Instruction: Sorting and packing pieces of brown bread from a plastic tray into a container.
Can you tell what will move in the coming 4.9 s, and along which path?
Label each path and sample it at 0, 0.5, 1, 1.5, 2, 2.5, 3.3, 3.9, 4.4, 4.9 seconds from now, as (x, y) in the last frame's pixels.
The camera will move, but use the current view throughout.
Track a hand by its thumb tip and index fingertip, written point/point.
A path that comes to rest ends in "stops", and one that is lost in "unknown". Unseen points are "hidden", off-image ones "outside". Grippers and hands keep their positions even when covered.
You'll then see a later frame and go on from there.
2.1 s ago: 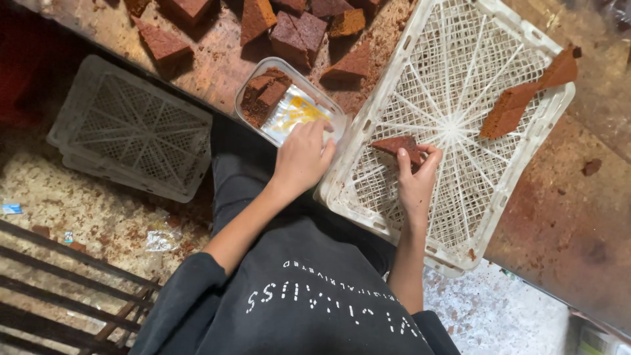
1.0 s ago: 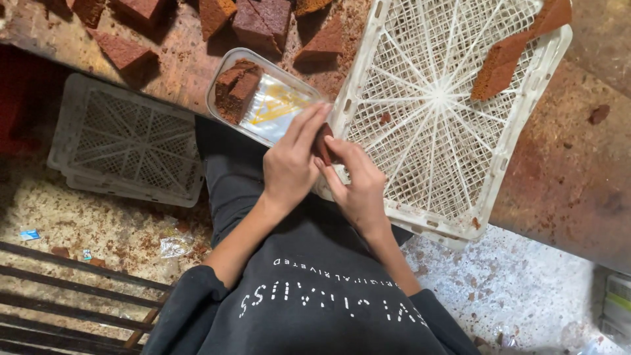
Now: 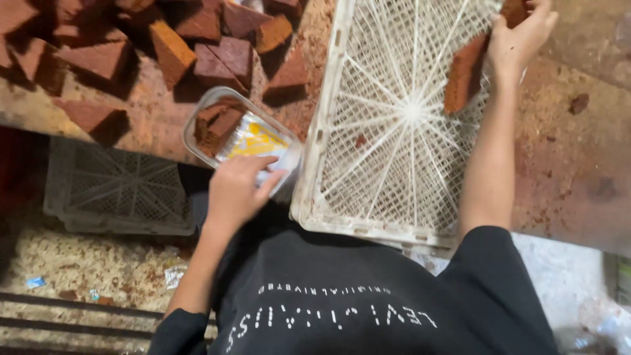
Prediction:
triangular brown bread piece: (514, 12) (420, 79) (416, 153) (357, 172) (379, 181) (355, 171) (315, 162) hidden hidden hidden
triangular brown bread piece: (470, 57) (470, 57) (470, 57) (470, 57) (470, 57) (470, 57) (470, 57) (403, 103) (428, 133) (394, 139)
triangular brown bread piece: (458, 92) (458, 92) (458, 92) (458, 92) (458, 92) (458, 92) (458, 92) (398, 149) (378, 168) (345, 192)
clear plastic wrapper with yellow print: (258, 148) (249, 147) (250, 153) (252, 154) (251, 153) (250, 148) (321, 186) hidden hidden hidden
left hand: (279, 170)/(274, 164) (288, 163)/(283, 159) (280, 177)/(273, 176) (283, 177)/(267, 181) (263, 172)/(258, 159) (269, 162)/(263, 158) (333, 232)/(356, 217) (281, 177)/(265, 184) (281, 171)/(255, 185) (291, 175)/(260, 189)
right hand: (498, 17)/(525, 2) (419, 89)/(428, 75) (400, 158)/(421, 137) (354, 187)/(361, 164) (371, 189)/(394, 174) (358, 181)/(379, 168) (336, 178)/(338, 157) (392, 116)/(412, 109) (400, 128)/(429, 122) (364, 144)/(393, 123)

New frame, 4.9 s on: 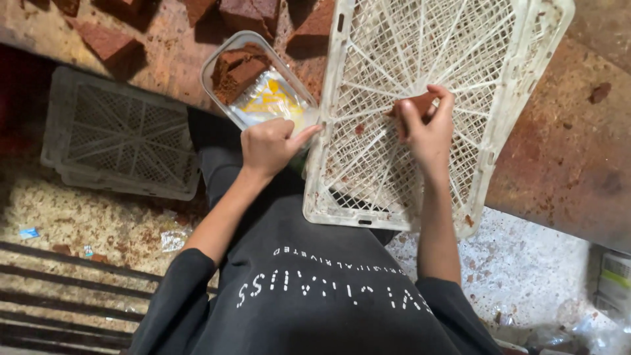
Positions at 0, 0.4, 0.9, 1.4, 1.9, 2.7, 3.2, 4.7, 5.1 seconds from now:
triangular brown bread piece: (420, 106) (470, 115) (320, 122) (334, 120) hidden hidden hidden hidden hidden
triangular brown bread piece: (400, 118) (402, 96) (402, 96) (402, 96) (391, 82) (399, 93) (398, 104) (311, 129) (332, 128)
clear plastic wrapper with yellow print: (274, 106) (273, 102) (291, 97) (340, 134) hidden hidden hidden hidden hidden
clear plastic wrapper with yellow print: hidden hidden hidden (269, 106) (269, 106) (273, 107) (272, 108) (284, 101) (339, 126)
left hand: (316, 131)/(282, 144) (287, 129)/(287, 123) (294, 130)/(316, 82) (353, 175)/(379, 157) (310, 134)/(295, 133) (303, 138)/(290, 140) (304, 139)/(285, 143) (293, 134)/(317, 90) (344, 167)/(367, 141)
right hand: (394, 104)/(424, 86) (462, 99)/(490, 78) (316, 145)/(329, 134) (366, 118)/(378, 97) (374, 98)/(382, 85) (388, 106)/(408, 82) (389, 112)/(418, 93) (323, 154)/(319, 141) (345, 145)/(364, 126)

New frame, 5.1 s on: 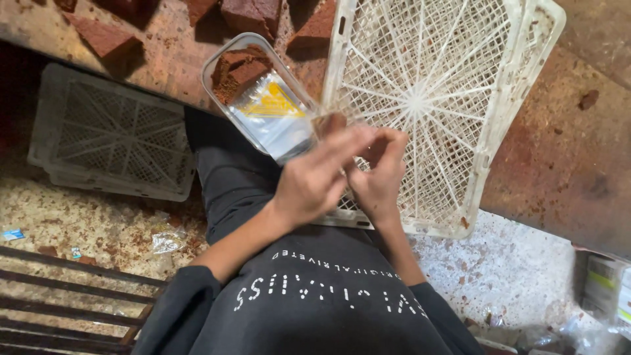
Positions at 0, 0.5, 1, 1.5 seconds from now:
white plastic mesh tray: (414, 103) (414, 103) (416, 99) (453, 101)
left hand: (344, 169)/(368, 144) (284, 125)/(274, 126) (314, 150)/(301, 142) (348, 131)/(336, 113)
right hand: (344, 147)/(364, 129) (555, 120)/(611, 120) (464, 193)/(472, 206) (487, 222)/(481, 230)

